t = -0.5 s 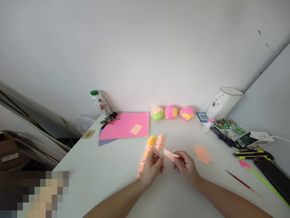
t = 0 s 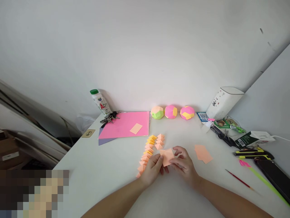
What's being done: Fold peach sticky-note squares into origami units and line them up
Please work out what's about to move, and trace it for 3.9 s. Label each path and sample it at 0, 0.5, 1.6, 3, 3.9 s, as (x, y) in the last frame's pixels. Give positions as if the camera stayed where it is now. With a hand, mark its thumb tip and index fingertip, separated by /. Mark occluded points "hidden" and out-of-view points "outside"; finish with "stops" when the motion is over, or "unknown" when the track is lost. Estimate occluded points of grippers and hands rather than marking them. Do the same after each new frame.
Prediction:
left hand: (165, 155)/(166, 166) (166, 156)/(170, 168) (170, 160)/(168, 167) (169, 160)/(165, 167) (171, 162)/(169, 167)

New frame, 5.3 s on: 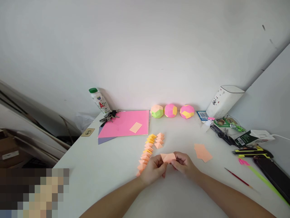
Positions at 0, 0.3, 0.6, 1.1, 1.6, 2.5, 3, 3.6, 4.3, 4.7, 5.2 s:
peach sticky-note square: (168, 157) (170, 156) (169, 158) (168, 157) (168, 155) (170, 166) (170, 168) (169, 161) stops
left hand: (169, 163)/(166, 166) (168, 163)/(164, 164) (168, 159)/(162, 158) (168, 159)/(159, 159) (168, 159)/(160, 158) (168, 160)/(168, 160) (168, 163)/(171, 159) (168, 163)/(171, 157) (168, 163)/(174, 160) (168, 162)/(174, 161) (169, 163)/(170, 159)
right hand: (171, 160)/(172, 165) (172, 158)/(174, 163) (171, 161)/(172, 165) (175, 160)/(177, 162) (173, 159)/(171, 157) (170, 163)/(179, 168) (170, 164)/(177, 169) (170, 162)/(175, 167) (171, 159)/(172, 160) (171, 159)/(173, 160) (171, 159)/(173, 162)

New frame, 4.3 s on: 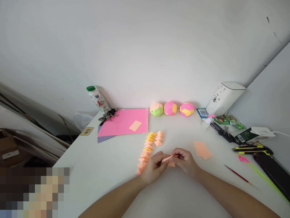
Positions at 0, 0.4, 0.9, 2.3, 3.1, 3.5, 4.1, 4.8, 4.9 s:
peach sticky-note square: (169, 160) (169, 161) (170, 161) (169, 163) (169, 164) (169, 163) (171, 167) stops
left hand: (168, 160)/(174, 158) (168, 160)/(174, 158) (169, 161)/(170, 157) (168, 158)/(168, 155) (167, 155)/(164, 160) (163, 152)/(161, 157) (167, 161)/(165, 163) stops
right hand: (171, 157)/(172, 158) (171, 157)/(172, 158) (171, 157)/(173, 160) (170, 158)/(169, 161) (170, 159)/(168, 163) (170, 158)/(170, 162) (170, 161)/(172, 166) (172, 164)/(175, 166) (173, 163)/(175, 165)

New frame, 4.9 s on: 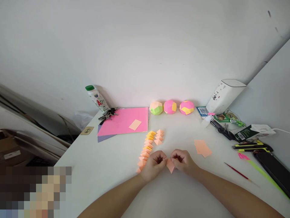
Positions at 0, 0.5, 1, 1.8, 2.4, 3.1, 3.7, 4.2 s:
peach sticky-note square: (170, 165) (170, 159) (169, 155) (166, 160) (167, 157) stops
left hand: (167, 160)/(164, 163) (166, 153)/(161, 158) (160, 147)/(160, 152) (165, 156)/(168, 152) (165, 158)/(167, 148) (167, 157)/(170, 155) (167, 158)/(172, 157) (167, 158)/(171, 159)
right hand: (173, 161)/(175, 163) (174, 152)/(176, 154) (174, 150)/(175, 154) (170, 156)/(169, 153) (170, 158)/(170, 157) (171, 155)/(173, 156) stops

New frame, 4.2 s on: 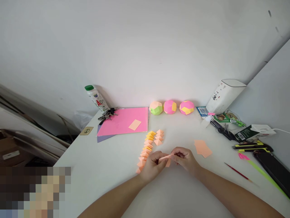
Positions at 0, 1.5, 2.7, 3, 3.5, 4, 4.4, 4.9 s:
peach sticky-note square: (168, 159) (169, 159) (170, 163) stops
left hand: (167, 158)/(171, 160) (168, 156)/(169, 160) (168, 157)/(169, 162) (168, 157)/(164, 162) (167, 159)/(164, 162) (166, 157)/(164, 159) (167, 160)/(164, 162) (166, 160)/(163, 162)

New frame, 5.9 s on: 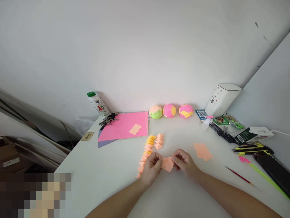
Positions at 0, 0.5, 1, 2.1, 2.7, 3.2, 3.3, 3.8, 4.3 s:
left hand: (164, 157)/(160, 162) (164, 155)/(163, 157) (164, 158)/(166, 154) (167, 161)/(167, 156) (167, 161)/(167, 157) (167, 162)/(167, 156) (167, 161)/(167, 156) (168, 160)/(169, 162) (168, 160)/(169, 162)
right hand: (172, 157)/(175, 161) (173, 156)/(174, 158) (171, 159)/(171, 159) (172, 158)/(170, 156) (170, 160)/(169, 160) (170, 163)/(168, 162) (169, 165)/(168, 163) (169, 162)/(168, 164) (169, 162)/(170, 163)

